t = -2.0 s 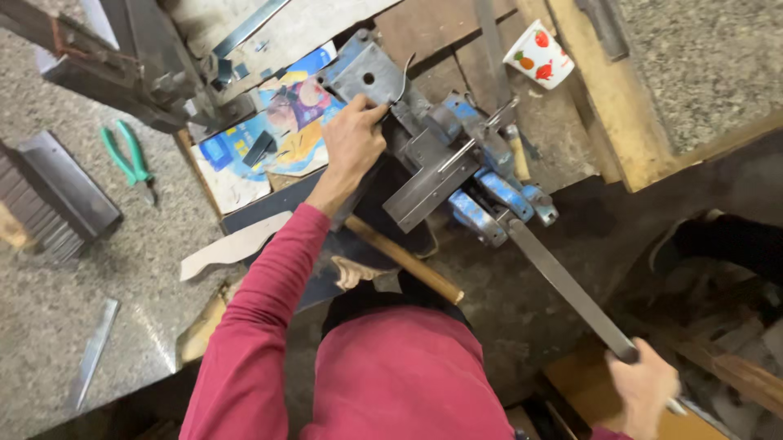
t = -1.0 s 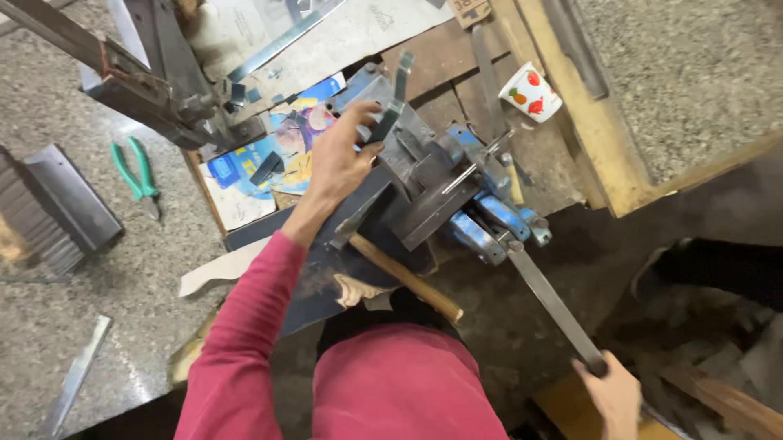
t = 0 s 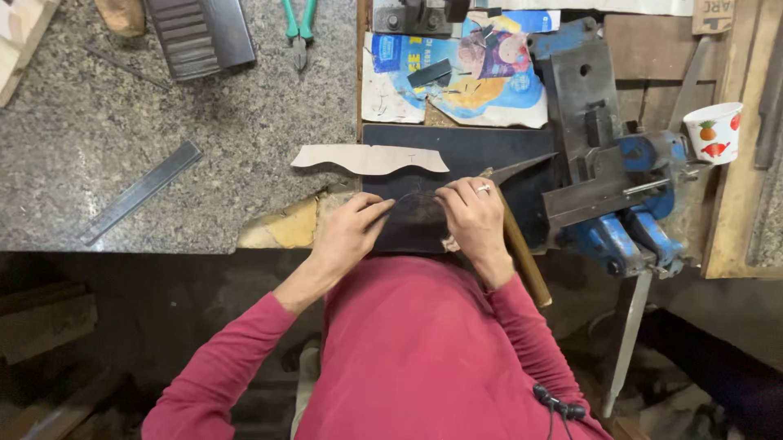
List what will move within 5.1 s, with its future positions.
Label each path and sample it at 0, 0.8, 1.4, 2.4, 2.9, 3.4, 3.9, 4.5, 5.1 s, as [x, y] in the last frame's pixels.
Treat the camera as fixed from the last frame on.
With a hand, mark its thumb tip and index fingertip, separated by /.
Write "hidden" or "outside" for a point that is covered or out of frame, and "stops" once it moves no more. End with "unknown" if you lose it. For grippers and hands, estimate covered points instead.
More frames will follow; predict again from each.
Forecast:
bent dark steel strip: [377, 210] [385, 172] [388, 172] [377, 180] [377, 180] [431, 153] [616, 111] [606, 115] [632, 116]
long steel bender lever: [629, 336] [629, 336] [629, 336] [629, 336] [629, 336] [629, 336] [635, 352] [627, 352] [622, 346]
left hand: [388, 218]/[393, 199] [412, 153]/[414, 135] [413, 152]/[415, 135] [380, 185]/[398, 154] [382, 185]/[405, 153] [431, 160]/[463, 126] [597, 120]/[639, 99] [590, 121]/[625, 108] [614, 131]/[655, 96]
right hand: [439, 197]/[440, 191] [446, 162]/[445, 137] [447, 160]/[436, 130] [444, 160]/[434, 133] [444, 160]/[434, 134] [569, 223]/[621, 194] [641, 386]/[658, 387] [644, 392]/[653, 389] [625, 373]/[646, 368]

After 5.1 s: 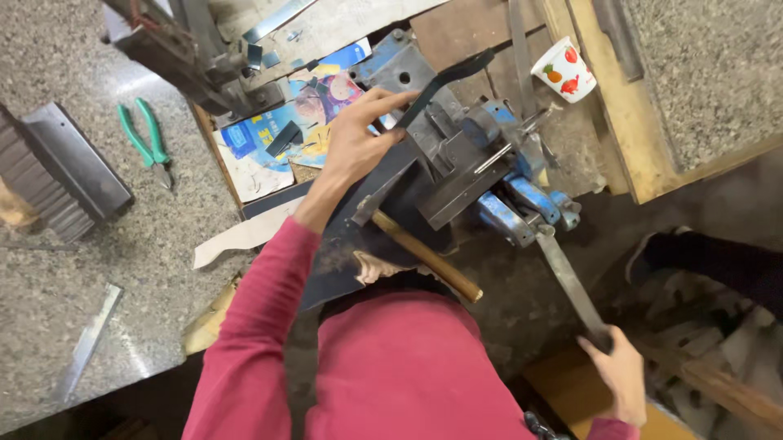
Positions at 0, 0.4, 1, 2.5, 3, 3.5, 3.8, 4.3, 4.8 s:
bent dark steel strip: [406, 120] [255, 239] [253, 251] [259, 249] [258, 248] [257, 243] [254, 243] [343, 158] [409, 97]
long steel bender lever: [584, 308] [605, 279] [605, 279] [605, 279] [605, 279] [605, 279] [605, 279] [584, 284] [586, 306]
left hand: [400, 138]/[414, 95] [270, 240]/[272, 219] [261, 241]/[248, 218] [262, 258]/[261, 232] [261, 258]/[262, 227] [261, 258]/[265, 228] [263, 252]/[266, 220] [332, 179]/[339, 140] [401, 113]/[415, 84]
right hand: [585, 338]/[608, 325] [410, 237]/[415, 209] [306, 210]/[284, 192] [304, 211]/[282, 195] [302, 211]/[280, 195] [295, 209]/[277, 198] [298, 206]/[276, 196] [542, 289]/[585, 264] [624, 359]/[636, 355]

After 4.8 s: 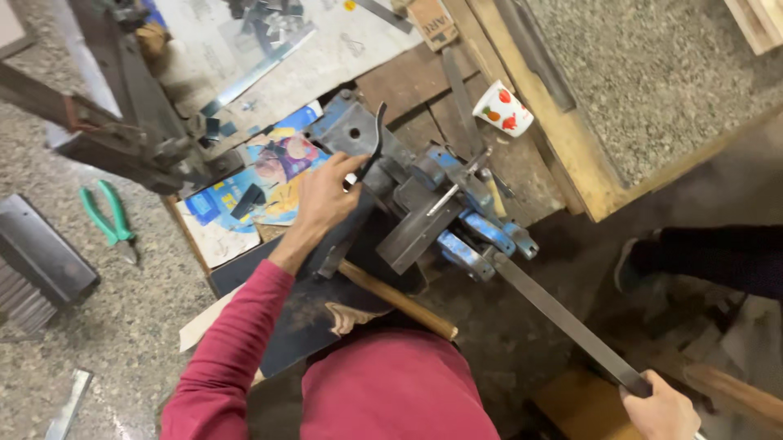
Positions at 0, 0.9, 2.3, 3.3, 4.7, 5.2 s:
bent dark steel strip: [363, 169] [379, 153] [325, 288] [234, 339] [245, 322] [242, 328]
pale wavy wooden template: [220, 313] [220, 313] hidden [231, 324] [232, 322] [239, 315]
long steel bender lever: [581, 332] [564, 326] [558, 331] stops
left hand: [359, 184]/[367, 157] [365, 171]/[377, 154] [312, 302]/[325, 282] [245, 345]/[243, 336] [252, 305]/[245, 291] [257, 313]/[235, 287]
right hand: [623, 389]/[635, 383] [591, 365]/[600, 360] [389, 304]/[392, 270] [281, 310]/[256, 287] [286, 298]/[264, 272] [284, 290]/[259, 276]

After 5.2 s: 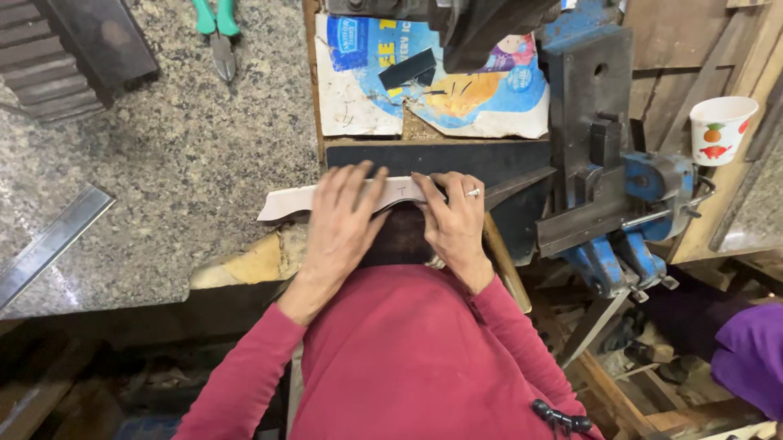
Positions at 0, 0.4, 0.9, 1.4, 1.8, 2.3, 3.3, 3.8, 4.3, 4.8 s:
bent dark steel strip: [361, 222] [354, 218] [360, 218] [412, 235] [458, 228] [468, 216] [580, 353] [583, 350] [617, 345] [356, 270]
wooden-handled hammer: [495, 240] [495, 240] [495, 240] [495, 240] [495, 240] [493, 313] [585, 388] [579, 362] [547, 365] [460, 263]
left hand: [382, 212]/[380, 170] [358, 232]/[374, 202] [362, 229]/[390, 201] [396, 247]/[429, 230] [418, 230]/[445, 223] [448, 236]/[476, 218] [600, 353]/[594, 340] [604, 351]/[600, 335] [633, 342]/[665, 299] [375, 257]/[382, 239]
right hand: [426, 202]/[418, 174] [426, 203]/[419, 173] [424, 204]/[418, 173] [473, 245]/[475, 231] [501, 279]/[553, 267] [530, 361]/[525, 339] [614, 414]/[646, 415] [606, 385]/[640, 384] [564, 389]/[601, 378] [465, 296]/[481, 267]

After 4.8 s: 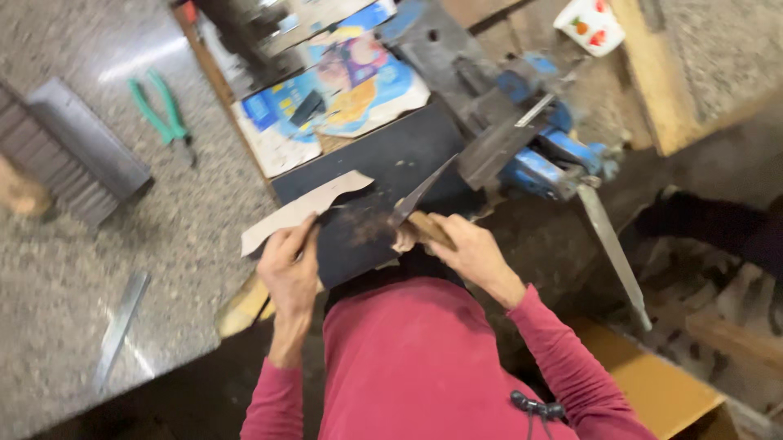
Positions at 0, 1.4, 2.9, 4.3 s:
bent dark steel strip: [303, 242] [302, 224] [307, 207] [479, 78]
long steel bender lever: [615, 254] [615, 254] [615, 254] [608, 269]
left hand: [316, 229]/[309, 211] [318, 206]/[308, 187] [318, 196]/[319, 173] [471, 84]/[489, 66]
right hand: [432, 246]/[433, 217] [349, 196]/[320, 174] [540, 219]/[589, 191] [620, 294]/[629, 294]

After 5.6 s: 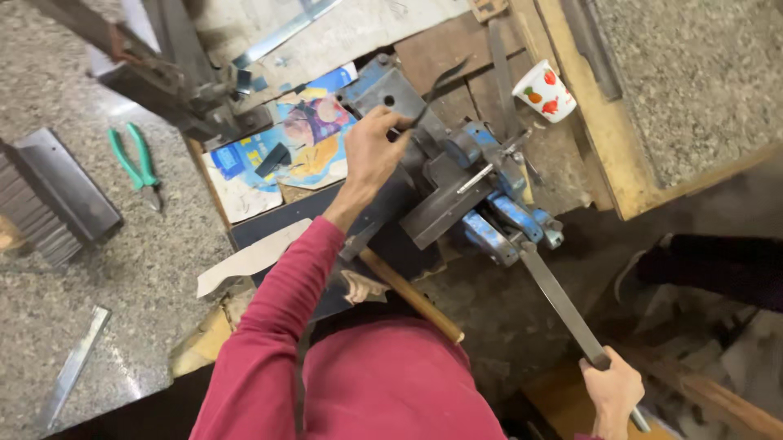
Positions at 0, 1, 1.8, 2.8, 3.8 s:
bent dark steel strip: [406, 126] [236, 299] [244, 280] stops
pale wavy wooden template: [254, 257] [273, 265] [277, 270] [285, 266] [288, 263]
long steel bender lever: [575, 324] [582, 297] stops
left hand: [412, 136]/[410, 125] [247, 294]/[243, 287] [259, 273]/[240, 254] [268, 273]/[249, 255] [251, 289]/[255, 264]
right hand: [583, 359]/[595, 355] [284, 264]/[261, 244] [289, 248]/[267, 231] [309, 242]/[286, 220] [304, 242]/[282, 226]

